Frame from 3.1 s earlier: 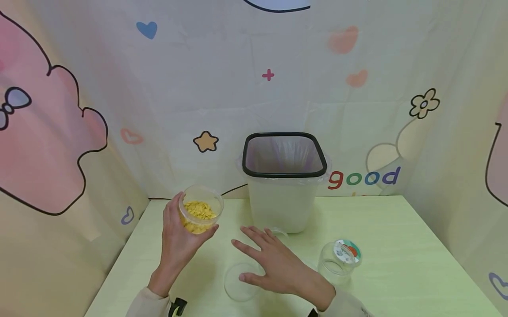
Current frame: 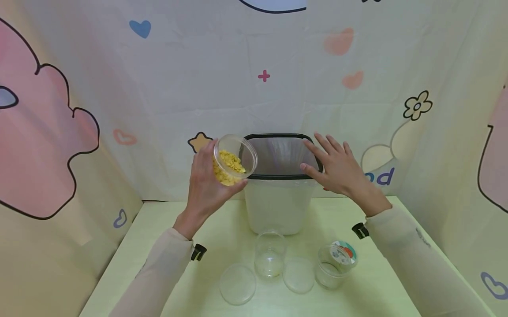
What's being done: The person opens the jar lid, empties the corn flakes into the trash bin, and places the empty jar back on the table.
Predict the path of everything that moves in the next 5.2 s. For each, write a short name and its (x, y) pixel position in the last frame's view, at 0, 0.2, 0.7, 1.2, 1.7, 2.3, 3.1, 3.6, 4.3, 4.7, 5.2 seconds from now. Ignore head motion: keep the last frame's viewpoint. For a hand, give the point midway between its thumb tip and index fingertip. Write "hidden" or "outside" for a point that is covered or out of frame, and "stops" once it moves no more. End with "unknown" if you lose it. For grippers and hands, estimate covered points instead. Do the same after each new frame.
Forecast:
clear plastic jar: (233, 162) (233, 159) (236, 153) (237, 148) (238, 144) (242, 137) (246, 134) (254, 134) stops
left hand: (236, 161) (237, 159) (239, 154) (240, 150) (241, 146) (244, 140) (250, 137) (257, 136) stops
right hand: (303, 155) (303, 152) (308, 148) (312, 148) stops

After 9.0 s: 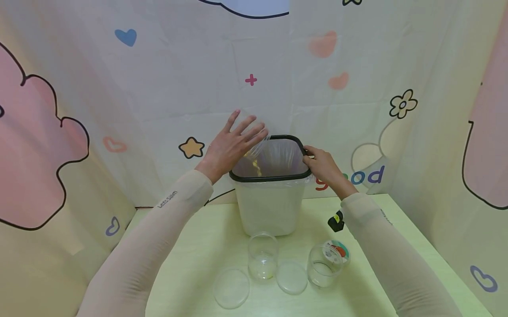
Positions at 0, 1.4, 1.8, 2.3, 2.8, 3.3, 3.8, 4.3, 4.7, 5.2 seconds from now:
clear plastic jar: (250, 137) (254, 138) (255, 139) (256, 138) (255, 138) (253, 139) (249, 136) (243, 135) (240, 135) (236, 137)
left hand: (251, 144) (253, 150) (255, 151) (257, 150) (255, 151) (254, 150) (252, 146) (247, 143) (240, 138) (233, 138)

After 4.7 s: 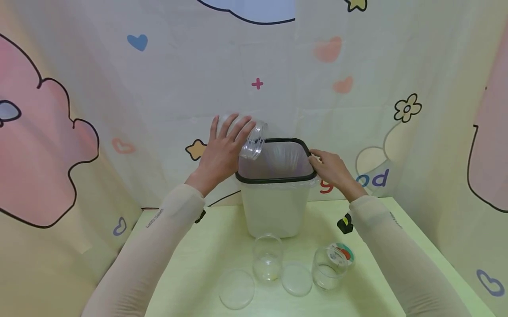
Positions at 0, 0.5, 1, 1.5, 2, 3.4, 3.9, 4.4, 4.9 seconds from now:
clear plastic jar: (247, 137) (243, 139) (237, 144) (230, 150) (224, 160) (213, 200) (213, 213) (218, 226) (222, 233)
left hand: (247, 140) (240, 140) (233, 145) (226, 153) (221, 164) (216, 200) (215, 211) (221, 223) (224, 230)
right hand: (308, 154) (305, 154) (301, 156) (299, 163) unknown

